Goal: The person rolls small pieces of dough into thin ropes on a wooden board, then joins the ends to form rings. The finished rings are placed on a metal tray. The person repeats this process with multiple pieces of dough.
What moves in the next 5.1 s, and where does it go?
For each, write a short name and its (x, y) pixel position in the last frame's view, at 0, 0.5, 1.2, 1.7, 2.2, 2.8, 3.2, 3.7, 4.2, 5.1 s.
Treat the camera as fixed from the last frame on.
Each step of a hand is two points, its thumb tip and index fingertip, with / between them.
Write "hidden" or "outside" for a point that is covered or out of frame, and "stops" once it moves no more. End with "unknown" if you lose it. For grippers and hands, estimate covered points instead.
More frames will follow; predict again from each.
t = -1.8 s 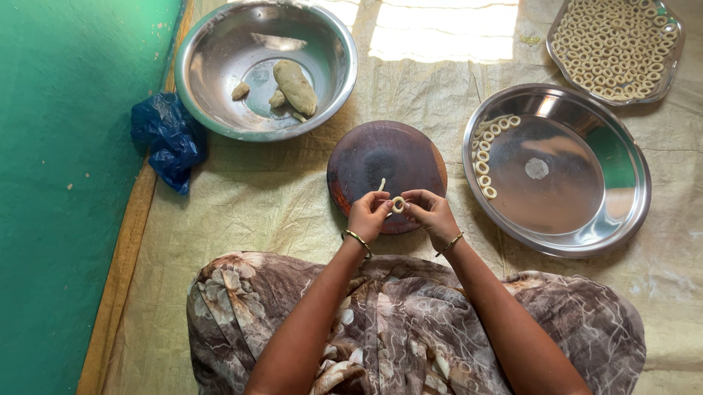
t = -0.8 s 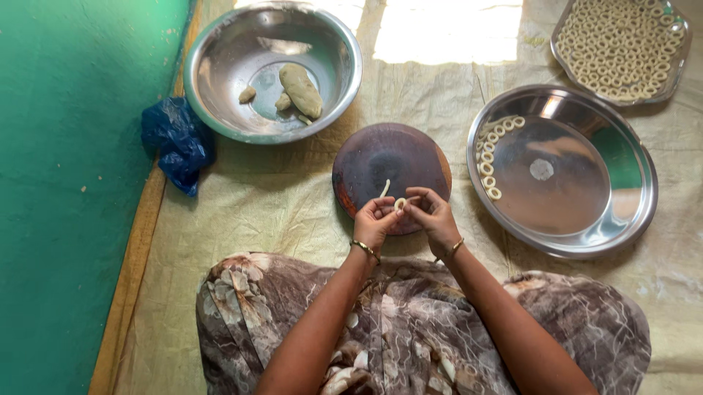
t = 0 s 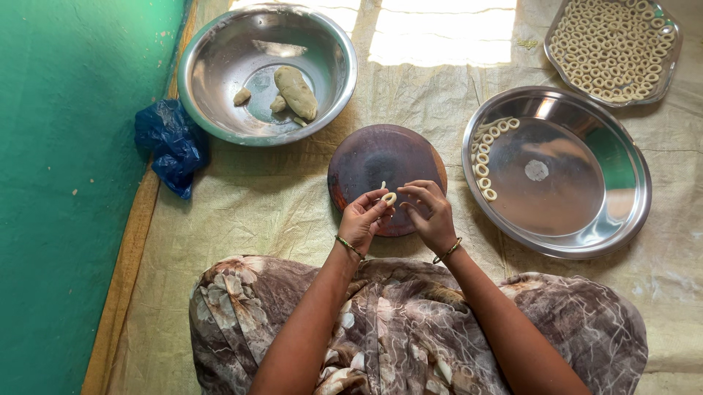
small dough ring: (389, 199) (397, 201) (401, 211) (416, 206) (506, 200) (502, 207) (495, 209) stops
thin dough rope: (382, 188) (382, 188) (381, 193) (384, 193) (383, 200) (381, 201) (377, 207) (376, 202) (383, 200) (385, 195)
left hand: (384, 201)/(387, 192) (393, 208)/(394, 195) (398, 210)/(400, 210) (391, 204)/(396, 204) (379, 205)/(380, 199) (376, 205)/(379, 206) (369, 206)/(368, 205) (384, 208)/(371, 202) (378, 197)/(379, 196) (368, 196)/(369, 191)
right hand: (403, 206)/(401, 192) (403, 203)/(401, 198) (403, 207)/(399, 204) (421, 200)/(419, 195) (507, 195)/(510, 193) (504, 204)/(503, 204) (503, 206)/(507, 201) (409, 195)/(407, 183) (396, 198)/(393, 192) (407, 196)/(405, 189)

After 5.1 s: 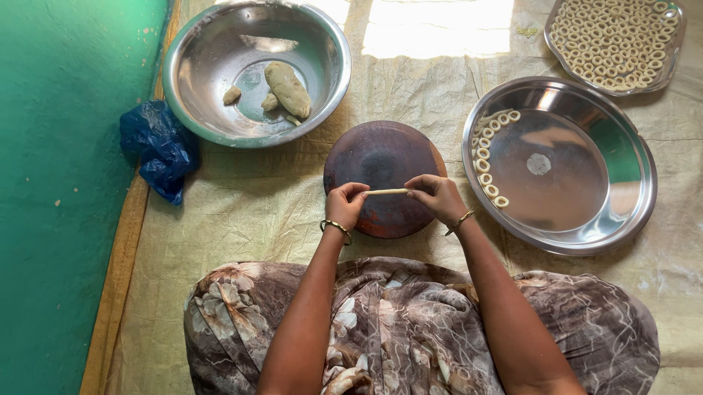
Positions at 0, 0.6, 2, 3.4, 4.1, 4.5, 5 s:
thin dough rope: (386, 192) (366, 194) (354, 189) (381, 222) (375, 183) (380, 212) (379, 204)
left hand: (367, 193)/(368, 188) (406, 229)/(390, 190) (396, 197)/(401, 189) (335, 179)/(331, 174) (330, 178)/(328, 172) stops
right hand: (408, 194)/(406, 185) (424, 183)/(426, 177) (424, 178)/(428, 173) (371, 232)/(379, 193) (366, 154)/(375, 127) (379, 217)/(384, 182) (359, 242)/(364, 203)

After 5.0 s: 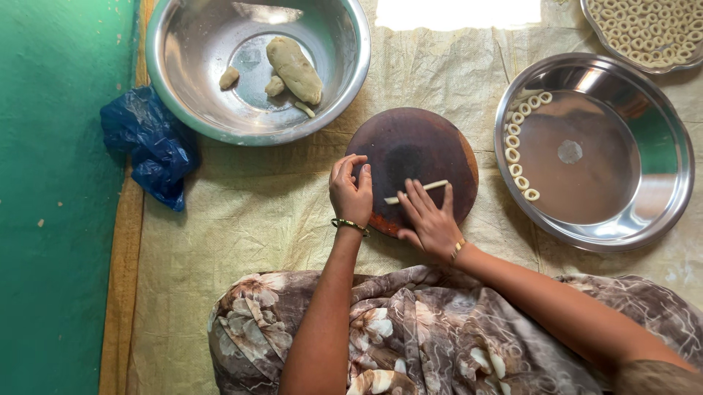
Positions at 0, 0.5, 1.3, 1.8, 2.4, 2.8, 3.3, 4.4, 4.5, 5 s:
thin dough rope: (418, 191) (418, 200) (419, 200) (424, 199) (433, 194) (439, 179) (449, 182) hidden hidden hidden
left hand: (366, 166)/(366, 161) (375, 168)/(371, 160) (395, 184)/(389, 176) (394, 201)/(398, 197) (418, 192)/(418, 186) (425, 181)/(424, 179) (428, 184)/(430, 190) (452, 189)/(451, 185) (454, 190)/(453, 185) (446, 189)/(448, 187)
right hand: (398, 232)/(403, 191) (403, 250)/(407, 210) (401, 243)/(406, 206) (450, 195)/(452, 193) (448, 190)/(448, 187) (458, 177)/(455, 168) (472, 175)/(466, 166) (465, 193)/(470, 189) (463, 194)/(468, 189) (464, 192)/(457, 189)

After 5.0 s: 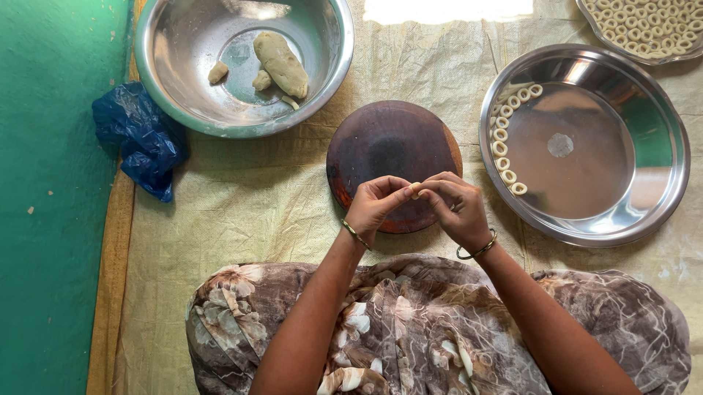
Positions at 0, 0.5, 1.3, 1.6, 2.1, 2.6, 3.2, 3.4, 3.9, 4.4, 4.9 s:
small dough ring: (415, 189) (404, 192) (400, 203) (405, 207) (410, 188) (404, 190) (404, 201) (401, 194) (418, 226) (409, 219) (408, 211)
left hand: (408, 190)/(412, 188) (396, 188)/(400, 191) (399, 197)/(397, 202) (394, 194)/(393, 198) (401, 186)/(401, 184) (400, 191)/(403, 188) (397, 197)/(401, 194) (393, 192)/(397, 191) (411, 224)/(417, 226) (402, 218)/(409, 214) (403, 212)/(412, 204)
right hand: (423, 193)/(417, 190) (417, 185)/(413, 178) (405, 204)/(402, 197) (403, 205)/(401, 200) (415, 186)/(413, 181) (410, 192)/(405, 177) (405, 204)/(399, 176) (402, 205)/(404, 171) (425, 226)/(428, 186) (432, 212)/(430, 192) (419, 210)/(414, 192)

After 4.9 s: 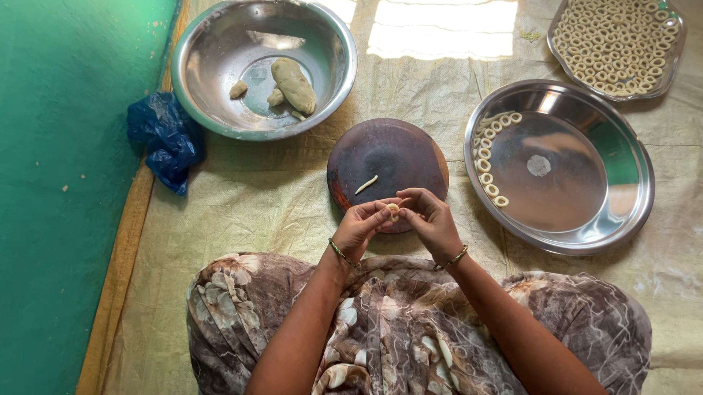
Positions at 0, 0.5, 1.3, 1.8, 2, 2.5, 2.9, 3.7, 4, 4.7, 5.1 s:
right hand: (401, 210)/(398, 195) (402, 211)/(401, 195) (407, 207)/(403, 197) (407, 208)/(403, 199) (407, 209)/(403, 200) (396, 218)/(395, 205) (398, 212)/(398, 202) (395, 219)/(394, 212) (397, 220)/(397, 197) stops

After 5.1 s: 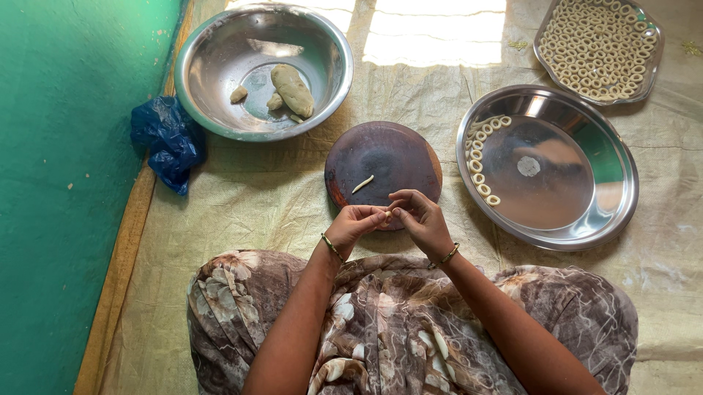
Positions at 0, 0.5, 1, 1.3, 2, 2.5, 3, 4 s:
small dough ring: (388, 215) (381, 207) (382, 211) (386, 212) (381, 204) (390, 198) (400, 205) (510, 213)
left hand: (384, 215)/(388, 216) (378, 206)/(382, 208) (376, 202)/(386, 206) (384, 212)/(390, 208) (376, 205)/(382, 206) (380, 202)/(390, 199) (391, 212)/(396, 209) (369, 211)/(375, 211)
right hand: (394, 210)/(391, 199) (400, 204)/(398, 194) (399, 206)/(396, 196) (396, 211)/(392, 198) (398, 206)/(395, 198) (392, 210)/(395, 200) (406, 206)/(405, 199) (514, 210)/(515, 207)

